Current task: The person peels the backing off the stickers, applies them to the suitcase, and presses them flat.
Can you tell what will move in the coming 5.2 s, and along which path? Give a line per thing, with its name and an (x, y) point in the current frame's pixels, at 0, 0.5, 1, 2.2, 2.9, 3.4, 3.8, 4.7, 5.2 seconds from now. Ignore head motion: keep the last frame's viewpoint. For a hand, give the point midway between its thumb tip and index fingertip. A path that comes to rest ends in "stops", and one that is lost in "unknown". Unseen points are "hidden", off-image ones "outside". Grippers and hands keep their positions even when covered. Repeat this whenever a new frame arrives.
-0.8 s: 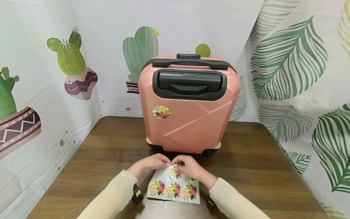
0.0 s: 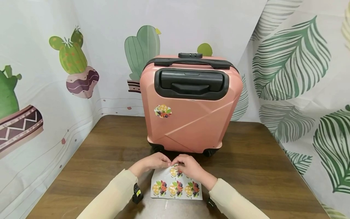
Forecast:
right hand: (173, 168) (174, 169) (174, 169) (174, 170) (176, 171) (177, 171) (177, 170) (180, 169) (181, 168)

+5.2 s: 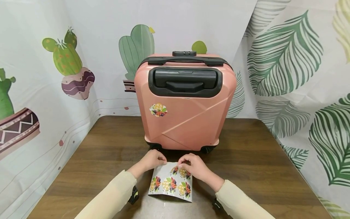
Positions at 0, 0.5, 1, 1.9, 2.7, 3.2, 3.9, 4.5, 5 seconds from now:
oval fruit sticker: (175, 170) (177, 169) (178, 169) (178, 165) (181, 151) (184, 137) (186, 126) (184, 117) (183, 114)
right hand: (179, 167) (181, 166) (183, 166) (185, 163) (189, 150) (194, 136) (195, 125) (193, 116) (192, 113)

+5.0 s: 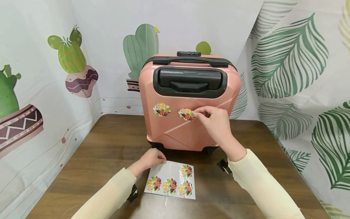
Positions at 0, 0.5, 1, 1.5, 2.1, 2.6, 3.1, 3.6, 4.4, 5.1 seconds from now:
right hand: (195, 113) (195, 111) (196, 110) (197, 110) (196, 109) (196, 110) (196, 111) (198, 113) (197, 123) (196, 145)

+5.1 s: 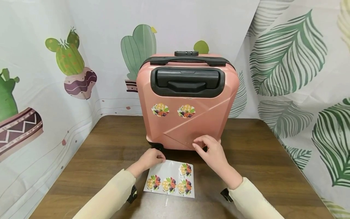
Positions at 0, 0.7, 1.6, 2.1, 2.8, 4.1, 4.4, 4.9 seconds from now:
left hand: (165, 161) (166, 161) (166, 161) (166, 161) (166, 161) (179, 162) stops
right hand: (195, 145) (192, 159) (188, 164) (187, 165) stops

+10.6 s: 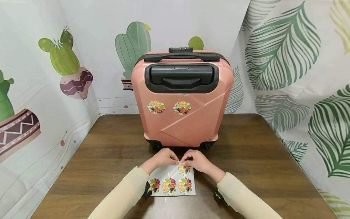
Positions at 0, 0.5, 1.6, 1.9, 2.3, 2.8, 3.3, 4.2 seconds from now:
right hand: (182, 164) (183, 164) (185, 165) (186, 166) (187, 167) (189, 167) (191, 167) (193, 165)

